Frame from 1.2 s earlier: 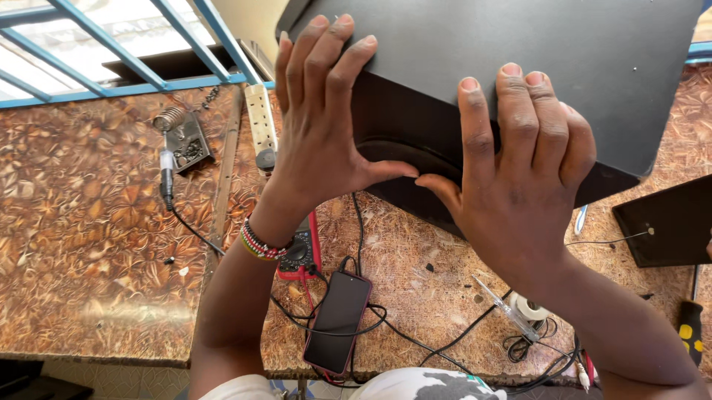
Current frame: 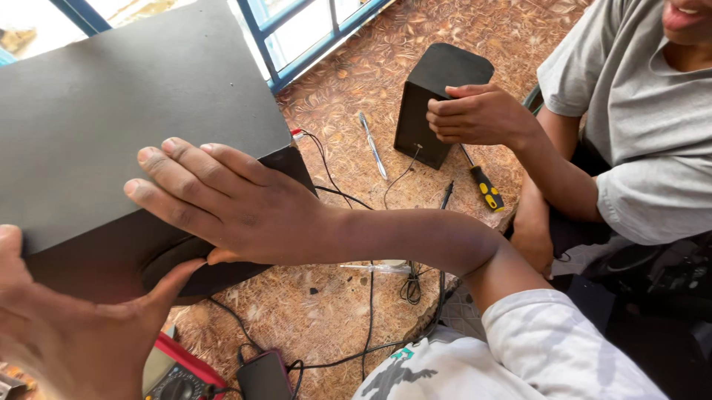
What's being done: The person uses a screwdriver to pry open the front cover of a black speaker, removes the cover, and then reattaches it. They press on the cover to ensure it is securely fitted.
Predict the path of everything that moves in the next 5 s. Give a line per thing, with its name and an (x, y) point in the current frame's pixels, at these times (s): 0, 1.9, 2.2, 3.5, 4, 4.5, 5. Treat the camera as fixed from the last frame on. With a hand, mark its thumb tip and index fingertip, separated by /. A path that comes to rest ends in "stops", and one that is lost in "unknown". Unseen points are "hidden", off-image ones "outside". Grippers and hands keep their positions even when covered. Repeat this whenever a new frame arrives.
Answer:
large black speaker box: (139, 183) (154, 184) (164, 168) (153, 164) (142, 170) (121, 175) (120, 186)
left hand: (200, 253)/(14, 236) (235, 251)/(76, 207) unknown
right hand: (204, 255)/(136, 185) (244, 249)/(216, 141) (215, 258)/(195, 148) (235, 249)/(205, 137) (244, 249)/(200, 136) (219, 243)/(195, 138) (214, 253)/(194, 134)

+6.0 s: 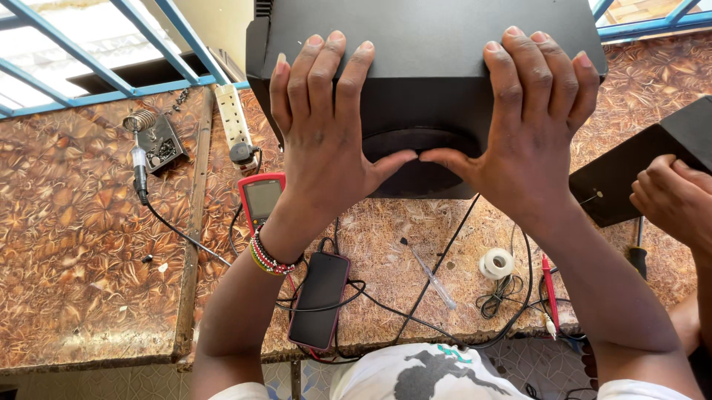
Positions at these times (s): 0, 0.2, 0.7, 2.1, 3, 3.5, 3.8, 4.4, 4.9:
large black speaker box: (423, 69) (423, 55) (421, 51) (428, 72) (423, 83) (424, 84) (425, 80) (419, 73) (413, 63)
left hand: (431, 147)/(365, 52) (412, 121)/(366, 40) (418, 123)/(366, 38) (368, 86)/(371, 53) (385, 59)/(346, 23) (384, 55)/(351, 23) (380, 56)/(352, 26) (377, 50)/(354, 22) (385, 72)/(350, 22)
right hand: (410, 154)/(492, 50) (419, 134)/(489, 39) (421, 122)/(489, 37) (360, 202)/(394, 203) (315, 258)/(332, 253) (358, 236)/(373, 231) (373, 257)/(392, 254) (366, 269)/(395, 262) (413, 195)/(418, 182)

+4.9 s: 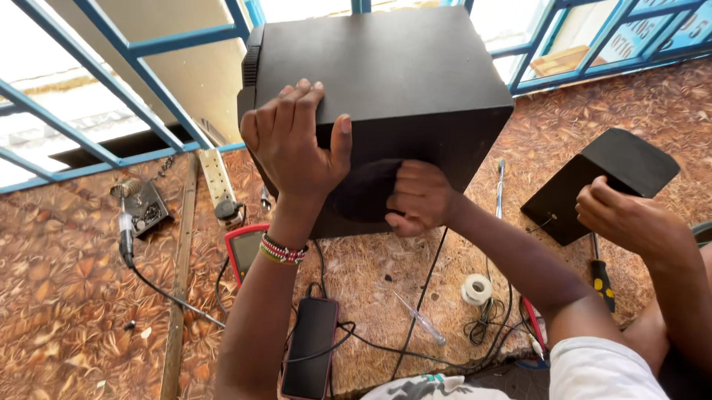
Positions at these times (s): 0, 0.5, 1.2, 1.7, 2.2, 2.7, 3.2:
large black speaker box: (373, 117) (375, 118) (376, 122) (375, 122) (377, 124) (374, 130) (368, 139)
right hand: (388, 221)/(391, 212) (402, 235)/(415, 259) (400, 189)/(414, 148) (423, 187)/(437, 169) (415, 227)/(425, 213) (434, 223)/(426, 203) (401, 224)/(427, 181)

